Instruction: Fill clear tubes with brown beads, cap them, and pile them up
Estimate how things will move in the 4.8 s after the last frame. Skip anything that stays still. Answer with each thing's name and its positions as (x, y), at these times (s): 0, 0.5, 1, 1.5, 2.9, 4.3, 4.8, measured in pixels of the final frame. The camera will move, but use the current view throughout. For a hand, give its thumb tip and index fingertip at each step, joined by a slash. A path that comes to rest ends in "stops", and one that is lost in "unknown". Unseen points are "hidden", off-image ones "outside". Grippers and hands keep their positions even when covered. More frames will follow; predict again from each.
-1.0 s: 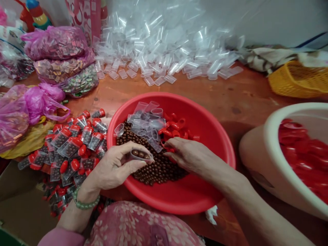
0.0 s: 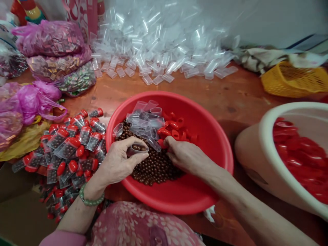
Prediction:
clear plastic tube: (137, 150) (135, 144) (130, 146) (132, 147) (136, 147) (136, 148) (140, 159)
red plastic cap: (163, 143) (150, 148) (162, 158) (146, 147) (143, 140) (135, 140) (140, 146)
left hand: (148, 154)/(148, 152) (151, 148)/(147, 140) (149, 150)/(144, 142) (147, 151)/(145, 141) (159, 157)/(154, 154) (153, 152)/(148, 160) (139, 134)/(150, 153)
right hand: (171, 151)/(167, 147) (164, 158)/(156, 158) (161, 162)/(164, 152) (151, 154)/(141, 138) (152, 148)/(149, 134) (135, 158)/(132, 135) (136, 164)/(133, 138)

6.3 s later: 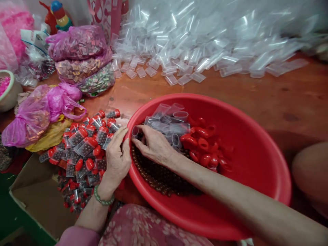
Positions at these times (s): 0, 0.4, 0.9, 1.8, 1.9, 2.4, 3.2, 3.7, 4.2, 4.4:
clear plastic tube: (137, 133) (160, 159) (162, 159) (165, 158) (168, 162) (163, 159) (158, 164) (178, 169) (173, 160) (172, 162)
left hand: (127, 140)/(131, 129) (130, 139)/(132, 124) (131, 141)/(135, 123) (165, 168)/(172, 141) (169, 170)/(178, 145) (170, 166)/(173, 146) (164, 172)/(171, 162) (179, 173)/(188, 167) (190, 176)/(184, 161) (190, 177)/(182, 159)
right hand: (134, 138)/(133, 131) (165, 165)/(160, 164) (157, 169)/(153, 166) (167, 166)/(157, 150) (169, 169)/(159, 152) (173, 166)/(170, 158) (203, 150)/(199, 142) (210, 165)/(201, 165) (203, 160)/(195, 161) (205, 158)/(196, 160)

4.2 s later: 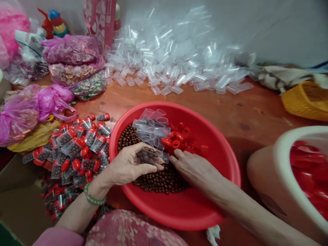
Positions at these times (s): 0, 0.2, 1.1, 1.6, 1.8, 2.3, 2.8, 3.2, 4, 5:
clear plastic tube: (149, 156) (149, 157) (144, 152) (142, 150) (143, 151) (145, 154) (145, 154) (144, 151) (143, 150) (150, 152)
red plastic cap: hidden hidden (169, 156) (160, 155) (159, 157) (163, 145) (154, 147) (162, 149) (158, 141) (166, 136)
left hand: (163, 171)/(160, 158) (163, 171)/(159, 157) (160, 172)/(154, 148) (160, 165)/(153, 146) (158, 166)/(155, 150) (158, 160)/(156, 161) (158, 159)/(153, 161) (155, 155)/(151, 159) (154, 154)/(156, 153) (157, 160)/(163, 153)
right hand: (181, 161)/(175, 163) (182, 159)/(175, 162) (175, 144)/(171, 142) (160, 156)/(150, 144) (162, 160)/(152, 143) (163, 148)/(158, 139) (155, 151)/(151, 148) (169, 154)/(161, 151) (164, 146)/(160, 140) (167, 138)/(169, 131)

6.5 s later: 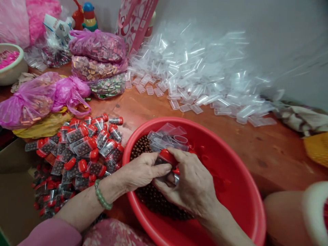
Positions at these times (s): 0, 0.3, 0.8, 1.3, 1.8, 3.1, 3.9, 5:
clear plastic tube: (163, 165) (162, 166) (163, 173) (168, 170) hidden hidden hidden hidden
clear plastic tube: hidden hidden hidden hidden (171, 174) hidden (159, 165) (167, 163)
left hand: (184, 168)/(174, 172) (182, 168)/(173, 173) (163, 145)/(173, 163) (166, 142)/(182, 161) (97, 130)/(98, 123) (145, 150)/(152, 149) (149, 170)/(160, 146) (177, 172)/(181, 166)
right hand: (156, 169)/(164, 148) (154, 171)/(162, 149) (155, 172)/(164, 151) (157, 176)/(167, 149) (177, 178)/(173, 174) (158, 184)/(157, 188) (158, 170)/(158, 168) (178, 175)/(169, 175)

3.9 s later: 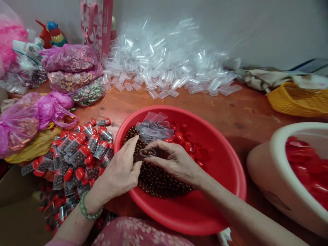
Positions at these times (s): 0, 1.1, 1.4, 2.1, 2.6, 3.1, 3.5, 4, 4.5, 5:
clear plastic tube: (147, 154) (154, 150) (158, 155) (153, 153) (156, 162) (157, 163) (156, 156) (153, 155) (153, 154) (150, 152)
red plastic cap: hidden hidden (178, 147) (183, 145) (167, 150) (161, 153) (176, 142) (167, 148) (170, 146) (178, 149)
left hand: (138, 161)/(142, 137) (160, 156)/(163, 149) (165, 161)/(170, 156) (164, 162)/(166, 155) (165, 170)/(165, 170) (165, 170)/(163, 173) (168, 166)/(169, 159) (163, 163)/(168, 159) (163, 160)/(164, 156) (161, 158)/(162, 153)
right hand: (145, 159)/(145, 157) (170, 159)/(163, 161) (173, 151)/(171, 147) (177, 149)/(181, 141) (169, 154)/(158, 146) (166, 155)/(155, 148) (179, 142)/(169, 134) (174, 154)/(164, 146) (176, 148)/(166, 140) (186, 157)/(175, 149)

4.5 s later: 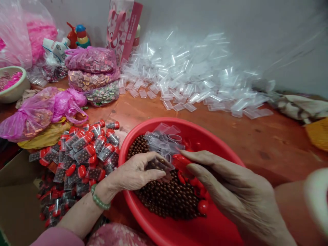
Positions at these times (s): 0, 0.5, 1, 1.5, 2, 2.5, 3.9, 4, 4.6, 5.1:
clear plastic tube: (160, 166) (158, 163) (155, 166) (156, 165) (156, 167) (155, 166) (151, 174) (151, 174) (156, 177) (154, 172)
red plastic cap: (181, 162) (189, 167) (166, 160) (170, 159) (161, 159) (158, 157) (152, 160) (152, 160) (159, 163) (156, 157)
left hand: (171, 175)/(172, 170) (168, 172)/(170, 167) (171, 176)/(172, 170) (170, 173)/(171, 169) (167, 175)/(178, 166) (170, 173)/(170, 169) (146, 152)/(160, 161) (145, 151)/(160, 161) (150, 151)/(165, 171) (142, 138)/(175, 168)
right hand: (187, 165)/(178, 154) (197, 177)/(187, 166) (176, 166)/(165, 157) (174, 163)/(168, 153) (165, 161)/(159, 156) (147, 178)/(156, 149) (147, 175)/(145, 153) (146, 176)/(145, 153) (149, 177)/(152, 157) (148, 175)/(155, 147)

